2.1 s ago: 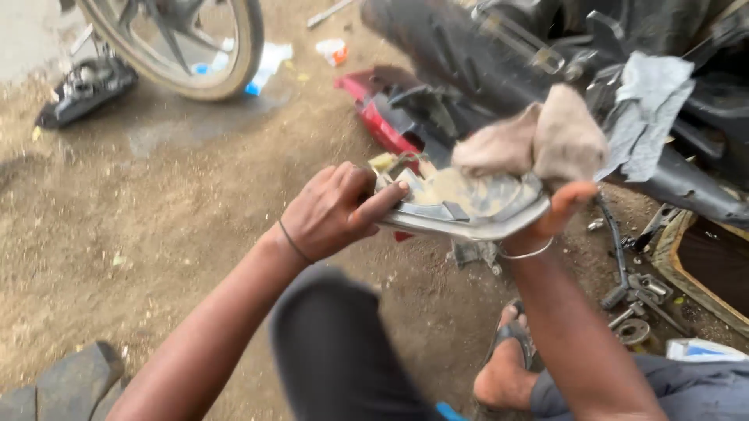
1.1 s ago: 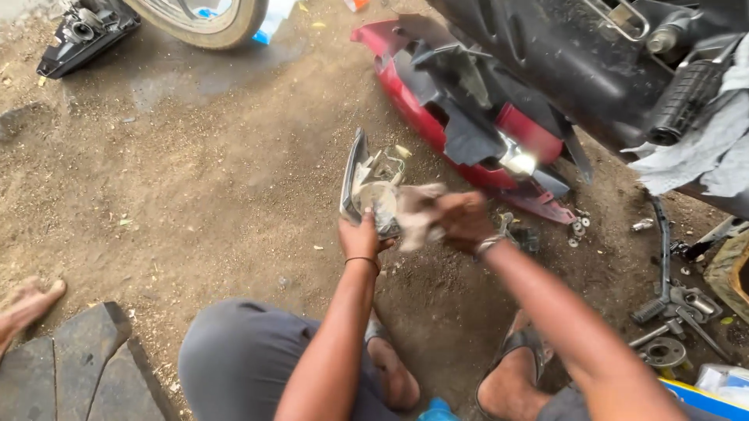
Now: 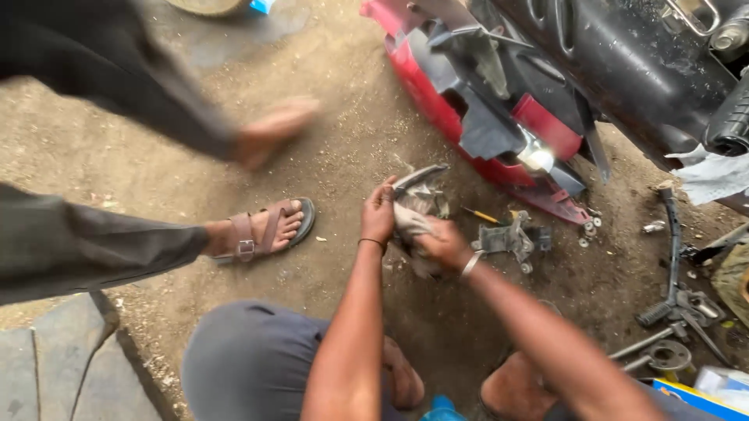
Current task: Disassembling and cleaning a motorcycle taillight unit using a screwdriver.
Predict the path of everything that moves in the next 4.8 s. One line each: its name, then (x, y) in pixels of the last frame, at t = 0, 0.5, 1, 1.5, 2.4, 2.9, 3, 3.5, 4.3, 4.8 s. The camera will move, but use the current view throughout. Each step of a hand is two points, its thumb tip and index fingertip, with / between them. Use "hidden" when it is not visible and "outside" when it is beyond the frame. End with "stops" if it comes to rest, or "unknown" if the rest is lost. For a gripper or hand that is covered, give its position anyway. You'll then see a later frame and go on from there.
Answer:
red and grey taillight unit: (412, 205) (427, 220) (426, 221) (423, 225) (427, 225) (432, 224) (428, 223) (435, 222) (430, 205) (420, 210)
beige cleaning rag: (418, 222) (427, 212) (433, 214) (433, 213) (444, 229) (427, 257) (428, 294) outside hidden hidden
left hand: (390, 182)/(398, 175) (408, 185)/(411, 178) (416, 186)/(420, 178) (413, 186)/(417, 178) (414, 190)/(417, 181) (412, 190)/(415, 180) (409, 187)/(412, 177) (422, 193)/(417, 175) (432, 200)/(427, 178) (445, 202)/(445, 185)
right hand: (425, 231)/(420, 214) (422, 232)/(424, 206) (431, 237)/(429, 209) (428, 249)/(422, 230) (448, 237)/(440, 230) (434, 264)/(428, 256) (440, 284)/(433, 278) outside (486, 257)/(482, 226) (475, 231)/(488, 212)

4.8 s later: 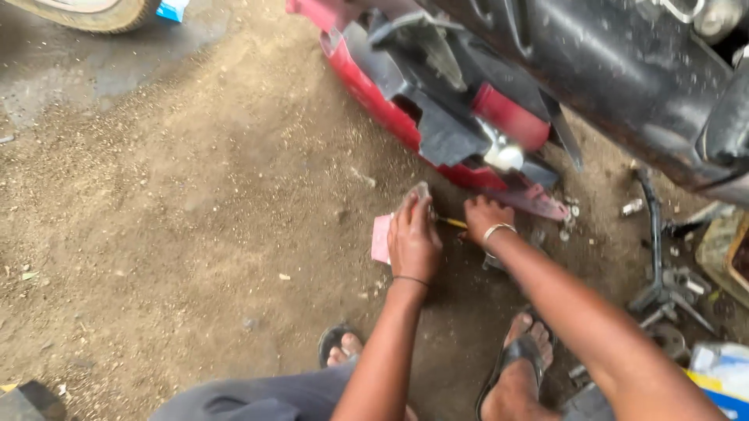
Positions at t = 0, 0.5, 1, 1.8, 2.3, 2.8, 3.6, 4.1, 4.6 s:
red and grey taillight unit: (404, 228) (411, 259) (408, 275) stops
yellow-handled brush tool: (458, 223) (503, 200) (509, 330) (530, 272) (528, 272) (508, 292) (479, 328) (480, 313) (473, 328)
left hand: (429, 214)/(426, 195) (453, 203)/(446, 189) (316, 171)/(336, 163) (519, 271)/(516, 247) (520, 271)/(509, 250) (391, 291)/(411, 267) (404, 325)/(400, 332) (389, 304)/(405, 296) (368, 311)/(377, 303)
right hand: (462, 230)/(472, 207) (520, 217)/(522, 202) (501, 308)/(495, 271) (539, 275)/(532, 238) (534, 275)/(523, 237) (544, 274)/(533, 236) (507, 336)/(507, 301) (499, 328)/(497, 295) (513, 338)/(507, 291)

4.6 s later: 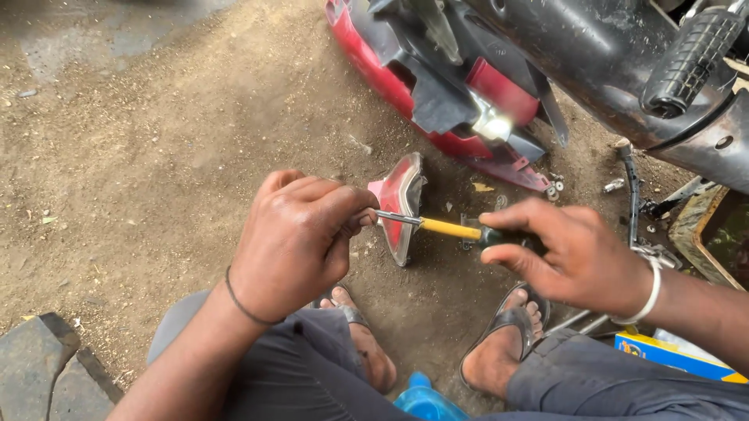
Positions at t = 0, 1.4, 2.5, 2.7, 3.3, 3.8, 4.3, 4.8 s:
yellow-handled brush tool: (449, 228) (464, 221) (444, 221) (419, 221) (408, 201) (409, 202) (404, 207) (404, 206)
left hand: (355, 220)/(363, 212) (365, 215)/(389, 206) (419, 172)/(404, 157) (402, 159)/(396, 149) (390, 155)/(391, 149) stops
right hand: (493, 263)/(491, 220) (516, 234)/(492, 207) (448, 238)/(444, 210) (431, 239)/(423, 207) (423, 224)/(412, 196) (429, 222)/(418, 193) (422, 229)/(409, 201) (421, 230)/(408, 203)

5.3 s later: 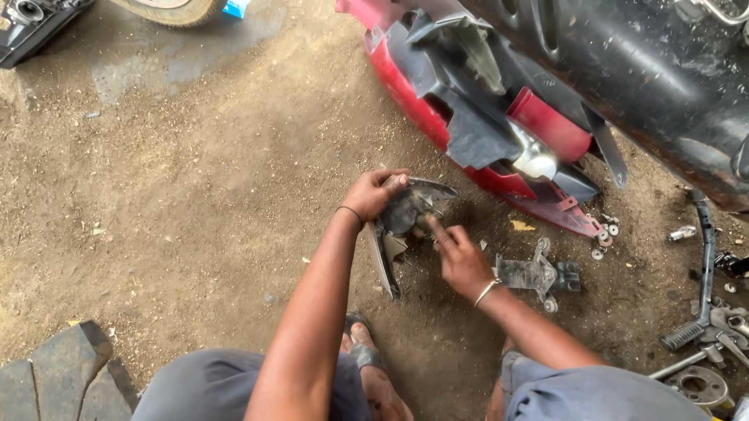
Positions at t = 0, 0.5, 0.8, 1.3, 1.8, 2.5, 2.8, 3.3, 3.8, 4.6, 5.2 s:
yellow-handled brush tool: (427, 220) (429, 222) (429, 220) (423, 212) (410, 234) (409, 235) (421, 220) (411, 237) (407, 246) (408, 256) (414, 246)
left hand: (408, 178)/(410, 171) (407, 178)/(409, 171) (409, 179)/(410, 172) (409, 178)/(410, 172) (408, 172)/(408, 169) (408, 177)/(409, 170) (409, 176)/(409, 169) (404, 170)/(399, 168) (407, 168)/(399, 171) (415, 174)/(398, 178) (418, 180)/(399, 182)
right hand: (441, 253)/(423, 225) (438, 255)/(425, 228) (446, 252)/(428, 224) (429, 246)/(422, 214) (422, 249)/(417, 216) (420, 249)/(414, 221) (428, 241)/(417, 217) (427, 248)/(413, 223) (426, 264)/(409, 241) (434, 266)/(409, 247) (439, 269)/(411, 250)

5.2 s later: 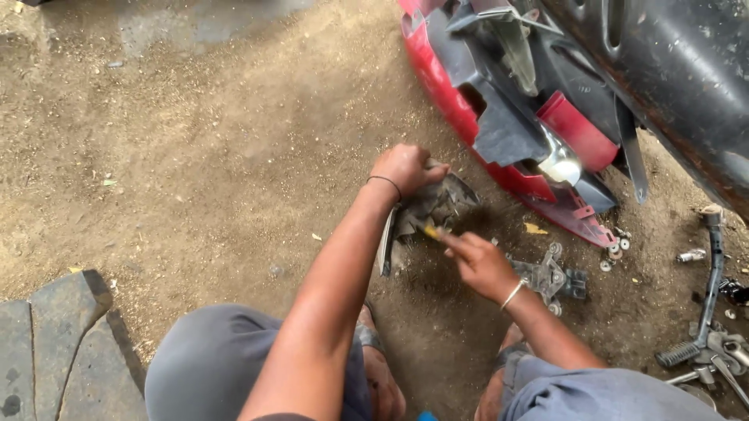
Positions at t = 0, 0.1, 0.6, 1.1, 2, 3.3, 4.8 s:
red and grey taillight unit: (421, 212) (421, 202) (421, 203) (420, 202) (418, 201) (425, 183) (433, 184)
yellow-handled brush tool: (432, 232) (423, 231) (425, 218) (423, 226) (422, 230) (451, 202) (454, 213)
left hand: (446, 166)/(425, 167) (447, 168)/(427, 168) (444, 167)/(423, 166) (443, 162)/(422, 166) (434, 163)/(418, 164) (438, 131)/(423, 138) (405, 124)/(398, 139)
right hand: (454, 257)/(429, 234) (449, 254)/(429, 232) (452, 249)/(432, 221) (445, 253)/(426, 226) (438, 248)/(427, 226) (462, 232)/(450, 206) (476, 227)/(468, 202)

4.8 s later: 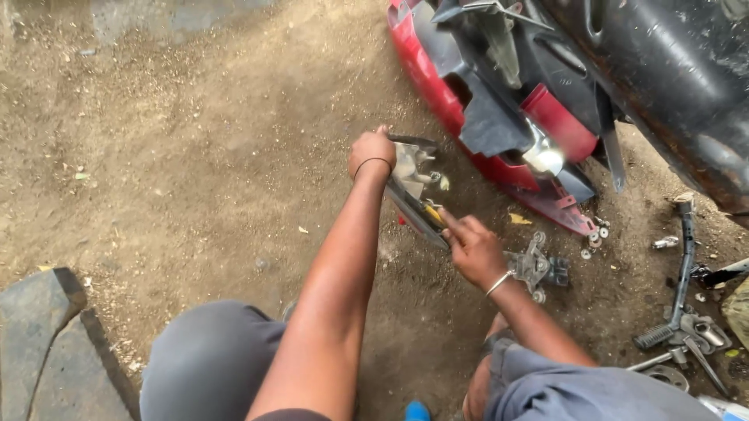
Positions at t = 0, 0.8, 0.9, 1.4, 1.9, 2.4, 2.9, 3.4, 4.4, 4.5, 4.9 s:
yellow-handled brush tool: (433, 214) (454, 205) (442, 213) (450, 212) (472, 203) (468, 200) (475, 201) (452, 211) (432, 212) (451, 207) (449, 197)
left hand: (383, 125)/(377, 140) (385, 124)/(378, 138) (386, 125)/(379, 140) (388, 125)/(384, 144) (390, 124)/(384, 140) (394, 124)/(387, 142) (398, 126)/(388, 142) (403, 124)/(393, 139) (414, 129)/(408, 141) (414, 131)/(407, 143) (418, 132)/(412, 146)
right hand: (455, 228)/(446, 203) (457, 232)/(451, 207) (458, 231)/(453, 206) (466, 225)/(461, 209) (477, 226)/(471, 207) (470, 229)/(458, 208) (474, 229)/(458, 212) (465, 237)/(449, 215) (450, 229)/(447, 205) (450, 227)/(447, 204) (462, 217)/(459, 190)

